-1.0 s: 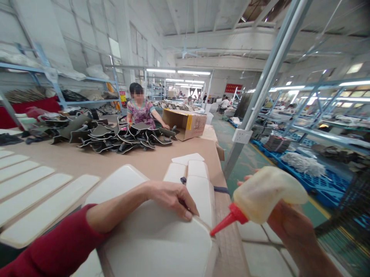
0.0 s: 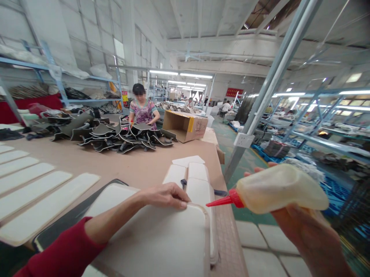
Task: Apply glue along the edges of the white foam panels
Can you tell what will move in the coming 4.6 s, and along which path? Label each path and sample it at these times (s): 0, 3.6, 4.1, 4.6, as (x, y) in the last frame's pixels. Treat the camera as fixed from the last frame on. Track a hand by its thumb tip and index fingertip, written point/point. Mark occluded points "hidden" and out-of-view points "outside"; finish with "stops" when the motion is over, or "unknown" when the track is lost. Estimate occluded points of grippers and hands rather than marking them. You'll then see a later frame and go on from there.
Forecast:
glue squeeze bottle with red nozzle: (273, 190) hidden hidden (255, 214)
white rounded foam panel: (151, 241) (134, 230) (136, 227) (143, 227)
left hand: (191, 210)/(186, 217) (174, 189)/(170, 195) (169, 181)/(172, 184) (165, 175)/(169, 176)

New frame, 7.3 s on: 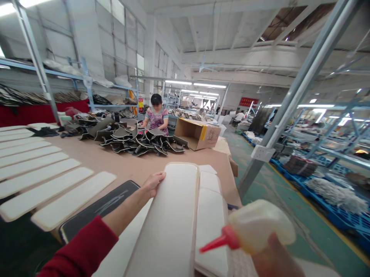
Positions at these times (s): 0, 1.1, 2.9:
glue squeeze bottle with red nozzle: (256, 228) (266, 228) (246, 183)
white rounded foam panel: (171, 223) (189, 256) (190, 191)
left hand: (170, 174)/(168, 176) (176, 211)/(172, 204) (174, 192)/(172, 187)
right hand: (270, 231)/(252, 214) (276, 225)/(270, 219) (248, 181)/(251, 179)

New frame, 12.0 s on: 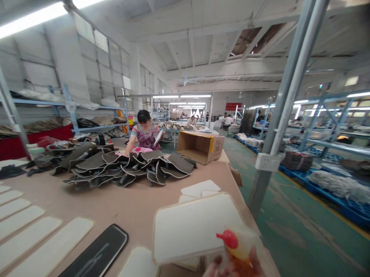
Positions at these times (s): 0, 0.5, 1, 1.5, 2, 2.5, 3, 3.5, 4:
glue squeeze bottle with red nozzle: hidden hidden (304, 274) (305, 246) (306, 254) (305, 258) (315, 266) (320, 275) (310, 270)
white rounded foam panel: hidden (200, 248) (180, 254) (165, 272) (164, 271) (161, 268) (161, 269) (168, 269) (176, 264)

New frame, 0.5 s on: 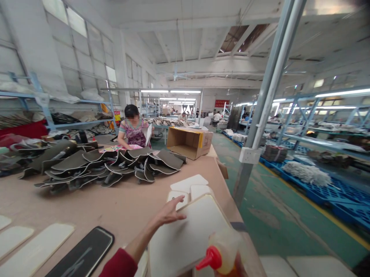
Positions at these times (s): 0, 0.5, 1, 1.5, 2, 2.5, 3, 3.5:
glue squeeze bottle with red nozzle: hidden (274, 254) (276, 231) (277, 238) (276, 242) (283, 248) (287, 255) (279, 252)
white rounded foam panel: (185, 242) (164, 252) (147, 274) (145, 273) (142, 271) (143, 271) (152, 269) (160, 263)
left hand: (186, 214)/(186, 197) (175, 225)/(178, 224) (164, 237)/(169, 238) (160, 235)/(169, 236) (159, 232)/(170, 231) (159, 230)/(169, 227) (162, 229)/(172, 223) (166, 228)/(175, 221)

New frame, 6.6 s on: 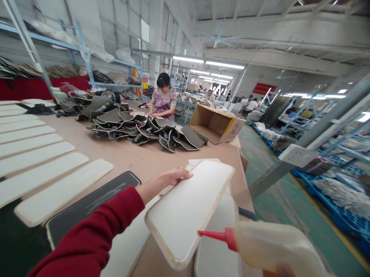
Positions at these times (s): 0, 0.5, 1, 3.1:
left hand: (195, 179)/(192, 178) (193, 177)/(190, 176) (193, 173)/(188, 173) (191, 181)/(201, 174)

